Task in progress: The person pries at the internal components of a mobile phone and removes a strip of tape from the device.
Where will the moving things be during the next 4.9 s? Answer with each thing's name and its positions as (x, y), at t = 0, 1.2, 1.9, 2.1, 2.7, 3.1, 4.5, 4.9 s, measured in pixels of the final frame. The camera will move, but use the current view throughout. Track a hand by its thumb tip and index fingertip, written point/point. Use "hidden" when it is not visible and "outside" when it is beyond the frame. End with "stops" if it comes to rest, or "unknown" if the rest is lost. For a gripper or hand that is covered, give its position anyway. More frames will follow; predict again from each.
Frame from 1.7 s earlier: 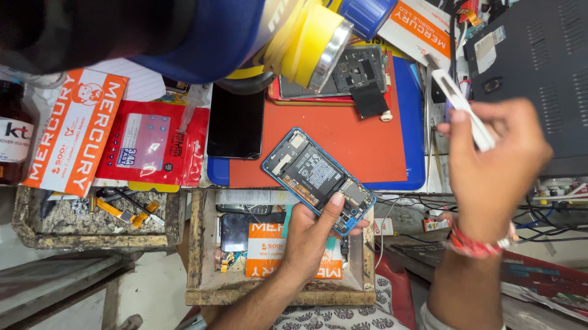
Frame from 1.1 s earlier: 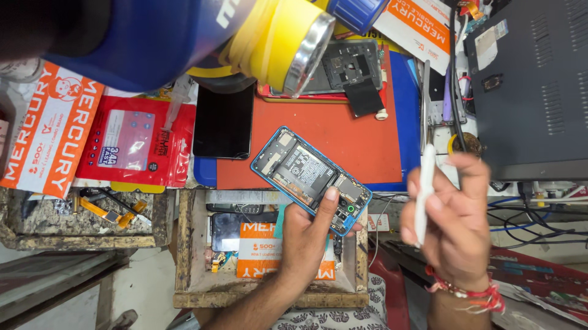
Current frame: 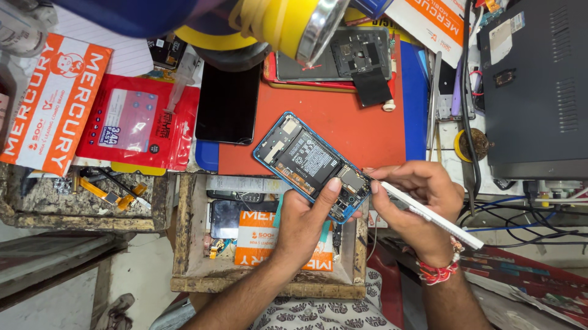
white utility knife: (425, 212) (389, 243) (410, 230) (390, 244) (381, 250) (378, 254) (411, 227) (410, 224)
left hand: (334, 181)/(353, 183) (333, 182)/(352, 185) (333, 183)/(352, 186) (333, 183)/(352, 186) (336, 183)/(350, 196) (335, 182)/(350, 195) (336, 180)/(354, 185) (335, 183)/(353, 183)
right hand: (376, 184)/(395, 172) (365, 206)/(364, 190) (366, 191)/(377, 187) (360, 195)/(364, 189) (361, 201)/(361, 194) (363, 196)/(363, 190) (366, 188)/(378, 187) (365, 185)/(376, 184)

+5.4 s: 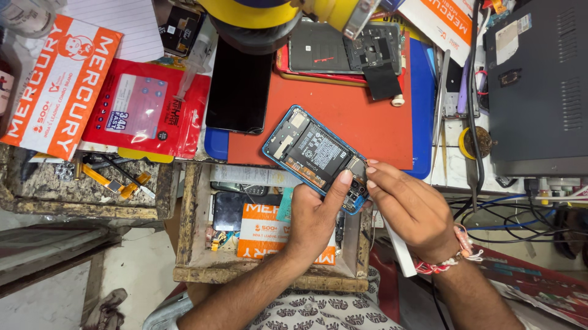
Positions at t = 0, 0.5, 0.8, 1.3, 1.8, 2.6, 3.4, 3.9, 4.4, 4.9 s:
white utility knife: (394, 237) (443, 196) (444, 202) (446, 204) (441, 209) (419, 226) (449, 182) (448, 167) (443, 205) (433, 214)
right hand: (372, 186)/(374, 180) (389, 170)/(401, 169) (388, 174)/(402, 175) (388, 173)/(403, 177) (386, 173)/(402, 178) (377, 180)/(390, 180) (390, 170)/(403, 171) (397, 167)/(410, 163) (388, 174)/(403, 177) (384, 175)/(398, 180)

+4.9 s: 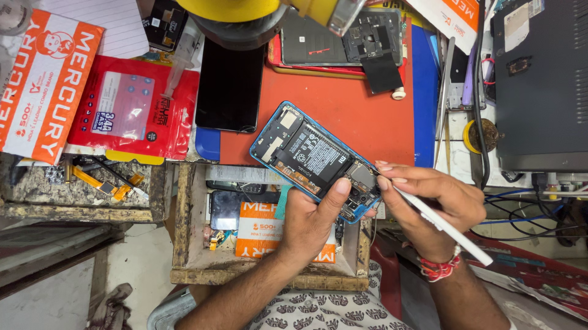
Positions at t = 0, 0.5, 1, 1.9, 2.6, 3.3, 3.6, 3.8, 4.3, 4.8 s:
white utility knife: (435, 219) (430, 224) (452, 196) (424, 236) (453, 202) (450, 176) (461, 206) (459, 207) (453, 216) (402, 247)
right hand: (383, 177)/(398, 183) (377, 175)/(390, 179) (391, 174)/(406, 177) (376, 186)/(389, 185) (390, 176)/(408, 182) (401, 173)/(417, 168) (398, 177)/(414, 183) (396, 179)/(412, 185) (392, 180)/(410, 183) (372, 190)/(381, 188)

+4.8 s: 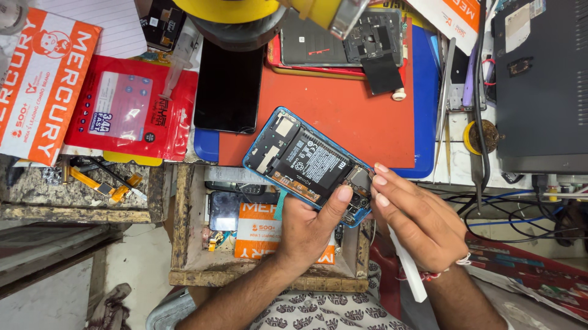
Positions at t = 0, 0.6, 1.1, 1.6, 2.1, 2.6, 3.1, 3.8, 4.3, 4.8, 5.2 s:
white utility knife: (402, 252) (449, 228) (463, 186) (451, 170) (450, 170) (465, 216) (459, 230) (415, 273) (461, 209) (426, 100) (435, 100)
left hand: (347, 192)/(354, 184) (348, 192)/(359, 186) (351, 196)/(362, 190) (349, 197)/(361, 190) (347, 195)/(362, 186) (342, 191)/(357, 182) (345, 193)/(359, 184) (341, 190)/(351, 184) (344, 185)/(358, 184) (339, 181)/(356, 180) (340, 181)/(352, 178)
right hand: (372, 193)/(381, 192) (387, 183)/(403, 189) (400, 179)/(416, 179) (399, 174)/(411, 171) (402, 173)/(413, 168) (395, 185)/(412, 187) (389, 191)/(408, 193) (376, 204)/(387, 202) (405, 158)/(422, 160) (414, 122)/(430, 100) (360, 176)/(363, 157)

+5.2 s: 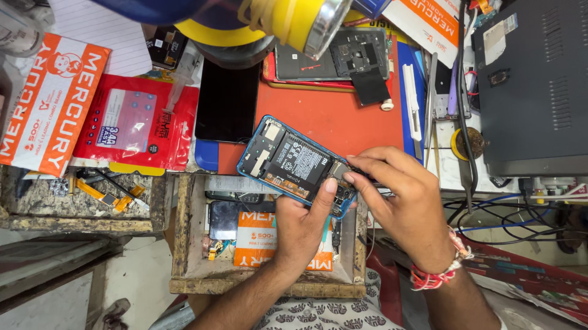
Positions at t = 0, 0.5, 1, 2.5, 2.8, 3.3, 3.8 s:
right hand: (350, 177)/(352, 159) (356, 168)/(361, 164) (359, 167)/(365, 164) (364, 162)/(357, 146) (349, 162)/(352, 156) (344, 156)/(355, 148) (364, 160)/(355, 149)

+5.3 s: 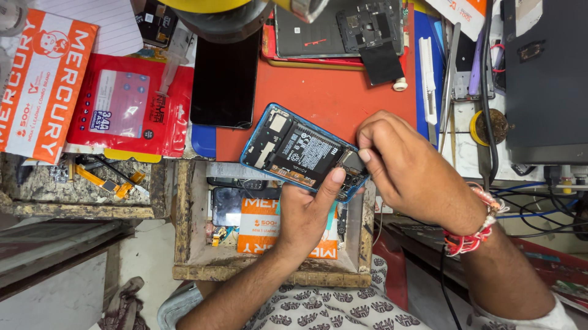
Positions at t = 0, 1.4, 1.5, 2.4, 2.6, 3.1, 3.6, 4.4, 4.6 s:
left hand: (341, 172)/(352, 170) (347, 185)/(355, 178) (346, 186)/(354, 179) (347, 187)/(356, 180) (348, 187)/(355, 179) (347, 183)/(355, 174) (343, 170)/(347, 177) (346, 170)/(348, 178) (346, 170)/(347, 181)
right hand: (363, 152)/(370, 144) (375, 164)/(369, 154) (376, 164)/(370, 154) (376, 166)/(372, 155) (374, 163)/(371, 154) (367, 162)/(370, 152) (366, 151)/(363, 144) (361, 142)/(365, 141) (362, 147)/(365, 144)

